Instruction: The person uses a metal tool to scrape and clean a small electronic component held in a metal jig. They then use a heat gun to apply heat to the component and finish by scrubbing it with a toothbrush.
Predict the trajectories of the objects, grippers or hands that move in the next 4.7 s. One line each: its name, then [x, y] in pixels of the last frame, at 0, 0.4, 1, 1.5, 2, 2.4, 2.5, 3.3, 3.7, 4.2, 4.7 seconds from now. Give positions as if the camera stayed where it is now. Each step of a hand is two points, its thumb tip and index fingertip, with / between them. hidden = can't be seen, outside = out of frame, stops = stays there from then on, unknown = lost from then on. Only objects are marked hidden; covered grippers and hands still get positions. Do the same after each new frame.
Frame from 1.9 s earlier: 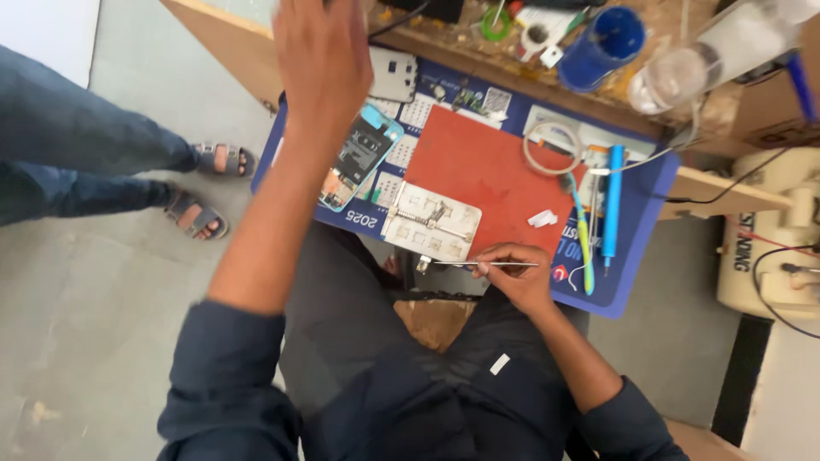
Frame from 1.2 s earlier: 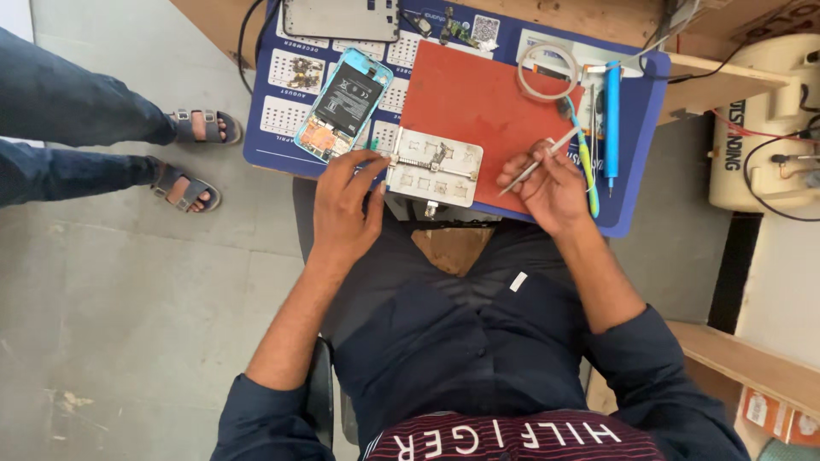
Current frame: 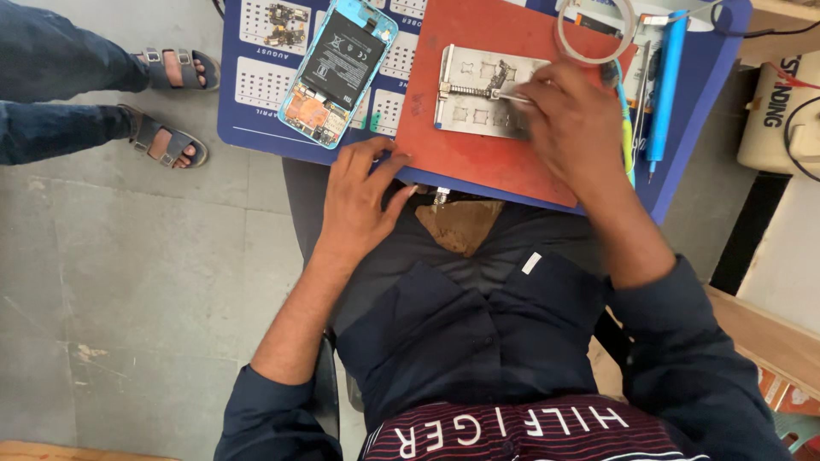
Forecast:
metal tweezers: [523, 99] [518, 203] [502, 211] [496, 211] [505, 225] [580, 203] [578, 213] [560, 237] [543, 203] [532, 187] [607, 142]
small charging port circuit board: [441, 196] [441, 196] [441, 196] [443, 201] [449, 219] [509, 160] [512, 159] [522, 175] [521, 165] [510, 165] [505, 167]
left hand: [405, 187]/[403, 153] [408, 186]/[406, 155] [410, 186]/[407, 157] [412, 187]/[410, 158] [411, 185]/[410, 157] [475, 197]/[481, 167] [488, 196]/[495, 166] [497, 185]/[498, 175] [492, 187]/[493, 159] [494, 169]/[493, 160] [491, 167]/[492, 161]
right hand: [527, 105]/[519, 97] [532, 198]/[511, 200] [520, 207]/[497, 209] [514, 206]/[490, 209] [525, 215]/[503, 218] [579, 201]/[577, 189] [569, 210]/[573, 198] [544, 240]/[560, 220] [533, 209]/[545, 196] [520, 189]/[532, 180] [590, 158]/[587, 155]

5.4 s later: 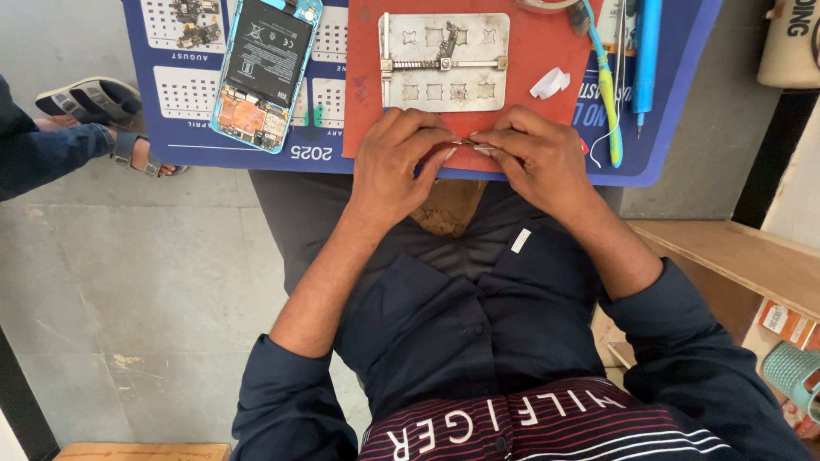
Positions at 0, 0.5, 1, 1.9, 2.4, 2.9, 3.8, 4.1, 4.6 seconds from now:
clear spray bottle: hidden hidden hidden hidden hidden [772, 215] [500, 231] [502, 238] [512, 229]
left hand: [449, 150]/[449, 137] [449, 144]/[449, 136] [448, 144]/[449, 134] [444, 151]/[424, 154] [449, 152]/[430, 151] [449, 152]/[446, 135] [454, 160]/[452, 137] stops

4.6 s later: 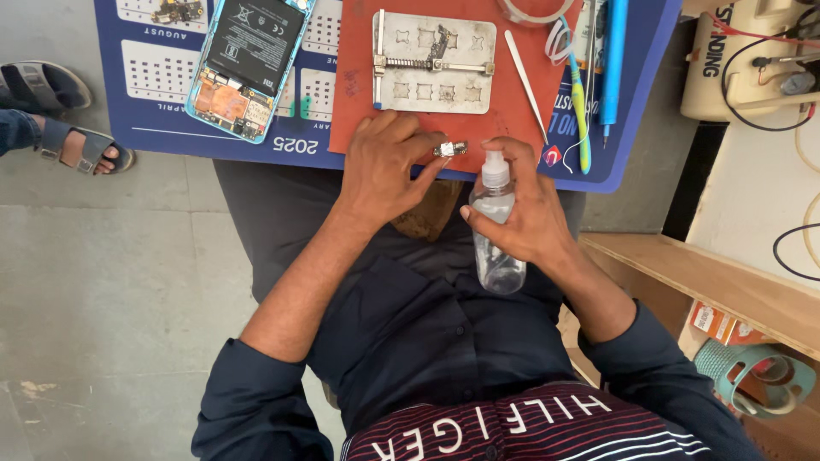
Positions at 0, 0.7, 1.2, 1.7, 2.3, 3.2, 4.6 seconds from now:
small charging port circuit board: [450, 149] [457, 154] [457, 154] [455, 160] [455, 171] [474, 175] [414, 133]
left hand: [445, 160]/[442, 142] [455, 178]/[450, 160] [452, 173]/[452, 150] [455, 170]/[452, 152] [453, 171]/[450, 163] [460, 184]/[461, 177] [417, 128]/[419, 120]
right hand: [468, 209]/[490, 143] [467, 219]/[492, 156] [467, 221]/[491, 159] [469, 224]/[492, 164] [472, 227]/[498, 168] [465, 238]/[492, 182] outside

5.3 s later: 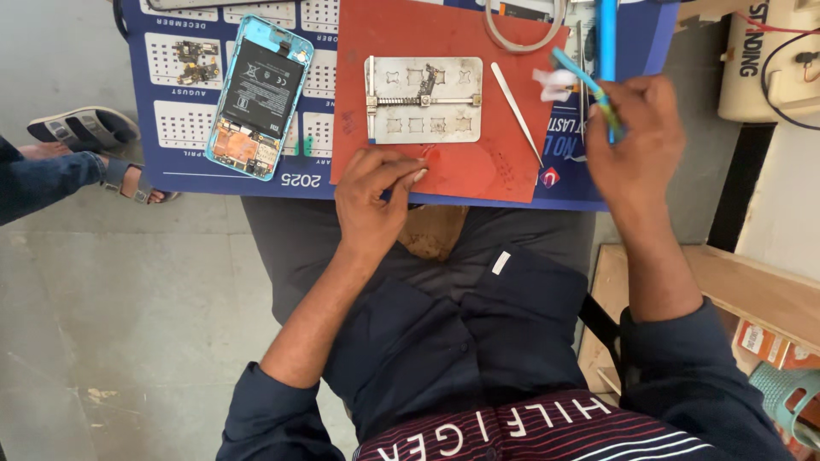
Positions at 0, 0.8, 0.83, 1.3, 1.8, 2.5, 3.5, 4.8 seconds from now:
small charging port circuit board: [422, 164] [414, 149] [414, 149] [432, 170] [434, 181] [435, 182] [435, 184] [430, 179]
blue and green toothbrush: [596, 92] [472, 232] [465, 243] [476, 215] [454, 192] [446, 184] [473, 195] [546, 186]
left hand: [419, 170]/[420, 160] [405, 154]/[406, 146] [405, 153]/[405, 146] [417, 175]/[422, 168] [417, 207]/[430, 181] [424, 223]/[429, 181] [425, 225]/[425, 188] [428, 185]/[422, 174]
right hand: [604, 107]/[615, 87] [494, 237]/[475, 210] [482, 253]/[460, 227] [490, 238]/[473, 211] [475, 221]/[460, 178] [467, 224]/[455, 177] [486, 215]/[464, 176] [535, 190]/[528, 150]

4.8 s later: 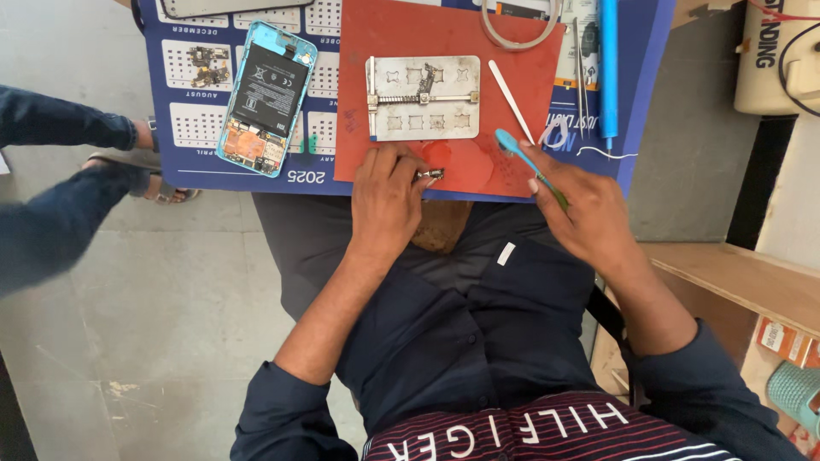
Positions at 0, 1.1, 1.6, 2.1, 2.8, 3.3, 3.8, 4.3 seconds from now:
small charging port circuit board: [430, 174] [437, 179] [442, 171] [434, 166] [439, 163] [437, 167] [437, 166] [463, 189]
blue and green toothbrush: [545, 181] [454, 186] [466, 200] [460, 171] [481, 171] [461, 165] [472, 169] [508, 186]
left hand: [429, 180]/[423, 170] [435, 198]/[429, 183] [437, 192]/[433, 176] [429, 187]/[432, 171] [436, 192]/[434, 183] [436, 193]/[435, 184] [435, 190]/[434, 181] [449, 211]/[451, 200]
right hand: [533, 184]/[525, 144] [468, 212]/[456, 177] [475, 210]/[460, 175] [470, 194]/[453, 157] [489, 186]/[460, 154] [484, 184]/[451, 155] [488, 187]/[458, 153] [485, 188]/[480, 184]

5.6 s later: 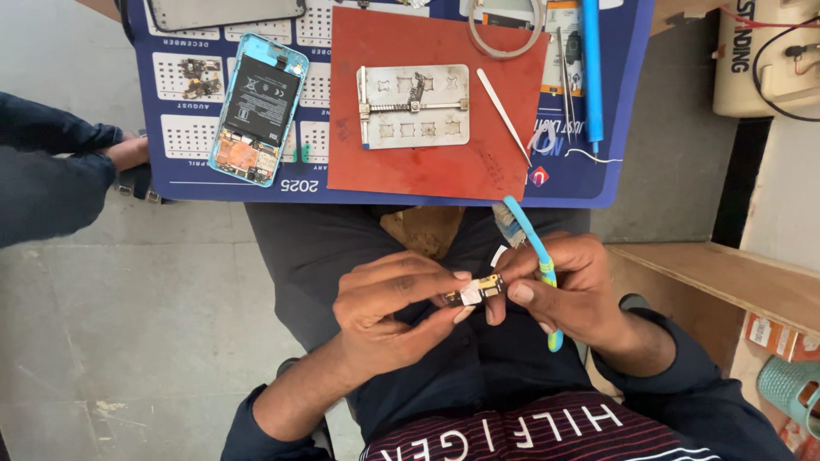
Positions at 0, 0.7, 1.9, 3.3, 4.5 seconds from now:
small charging port circuit board: [474, 291] [471, 283] [453, 255] [457, 259] [459, 264]
blue and green toothbrush: [545, 265] [532, 263] [543, 232] [516, 222] [519, 219]
left hand: [467, 304]/[462, 275] [466, 285]/[449, 281] [441, 266]/[430, 268] [453, 266]/[445, 264] [458, 271]/[443, 271]
right hand: [517, 284]/[498, 285] [533, 272]/[506, 288] [532, 242]/[535, 246] [481, 253]/[482, 247] [482, 260]/[486, 254]

